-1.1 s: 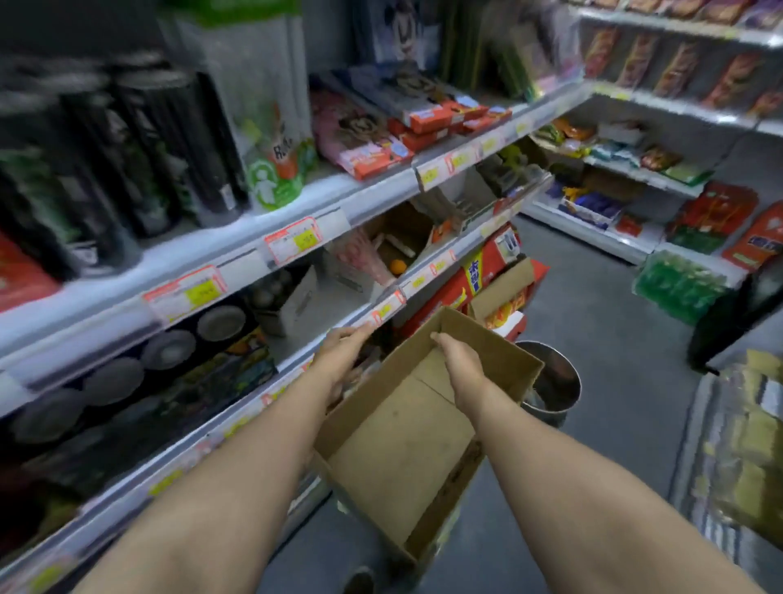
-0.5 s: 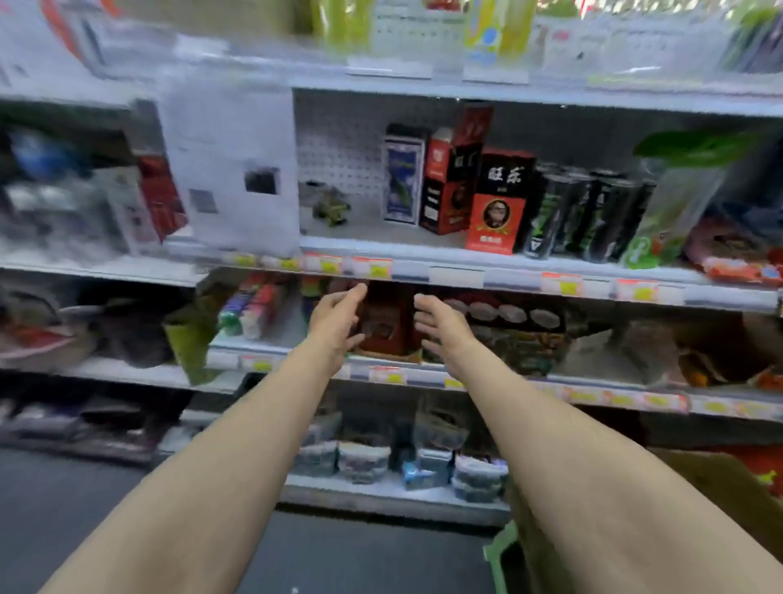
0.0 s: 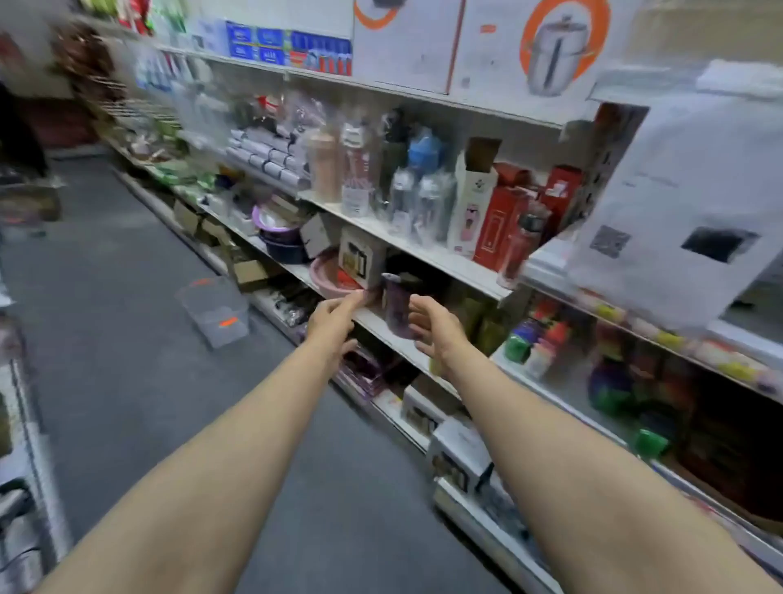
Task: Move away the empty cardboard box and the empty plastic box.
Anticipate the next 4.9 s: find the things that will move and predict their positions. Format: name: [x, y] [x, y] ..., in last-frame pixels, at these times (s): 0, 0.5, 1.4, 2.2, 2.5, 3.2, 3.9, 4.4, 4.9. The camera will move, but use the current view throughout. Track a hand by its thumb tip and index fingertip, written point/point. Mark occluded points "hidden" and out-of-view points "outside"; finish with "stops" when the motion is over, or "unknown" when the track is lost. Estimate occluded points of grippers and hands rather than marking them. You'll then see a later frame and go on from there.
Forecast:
clear plastic box with orange latches: [215, 311] [215, 311] [215, 311] [215, 311] [215, 311] [216, 309] [192, 272] [177, 223] [198, 232]
left hand: [363, 291]/[356, 302] [230, 244]/[229, 254] [167, 174]/[166, 180] [168, 213]/[166, 215] [177, 244]/[177, 253] [195, 291]/[182, 305] [165, 248]/[157, 265] [152, 192]/[151, 206] [190, 190]/[191, 203]
right hand: [406, 299]/[402, 309] [273, 244]/[272, 252] [194, 174]/[196, 183] [193, 214]/[194, 219] [203, 241]/[204, 248] [222, 284]/[237, 288] [199, 240]/[214, 254] [189, 194]/[199, 211] [212, 198]/[216, 218]

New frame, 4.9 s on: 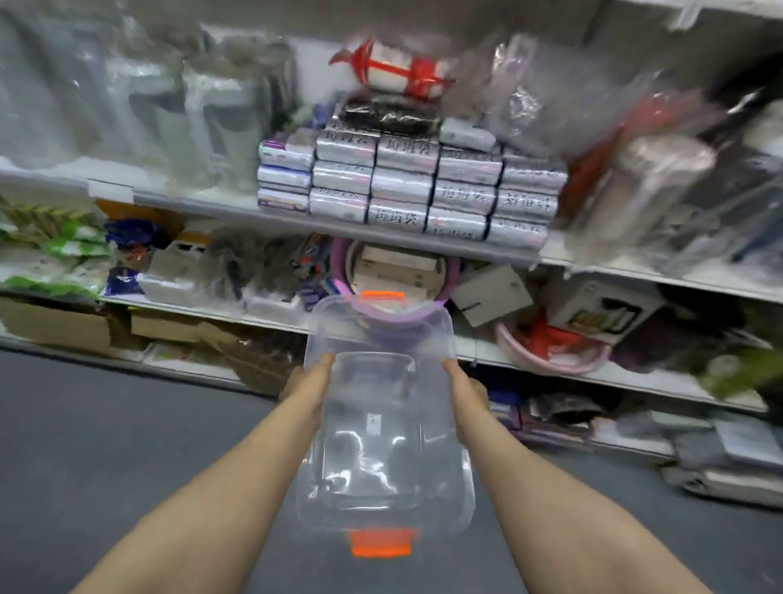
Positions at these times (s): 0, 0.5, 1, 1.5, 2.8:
clear plastic box with orange latches: [383, 419] [641, 502] outside outside outside
left hand: [332, 352]/[313, 366] [654, 414]/[593, 411] outside outside outside
right hand: [441, 357]/[439, 382] outside/[760, 517] outside outside outside

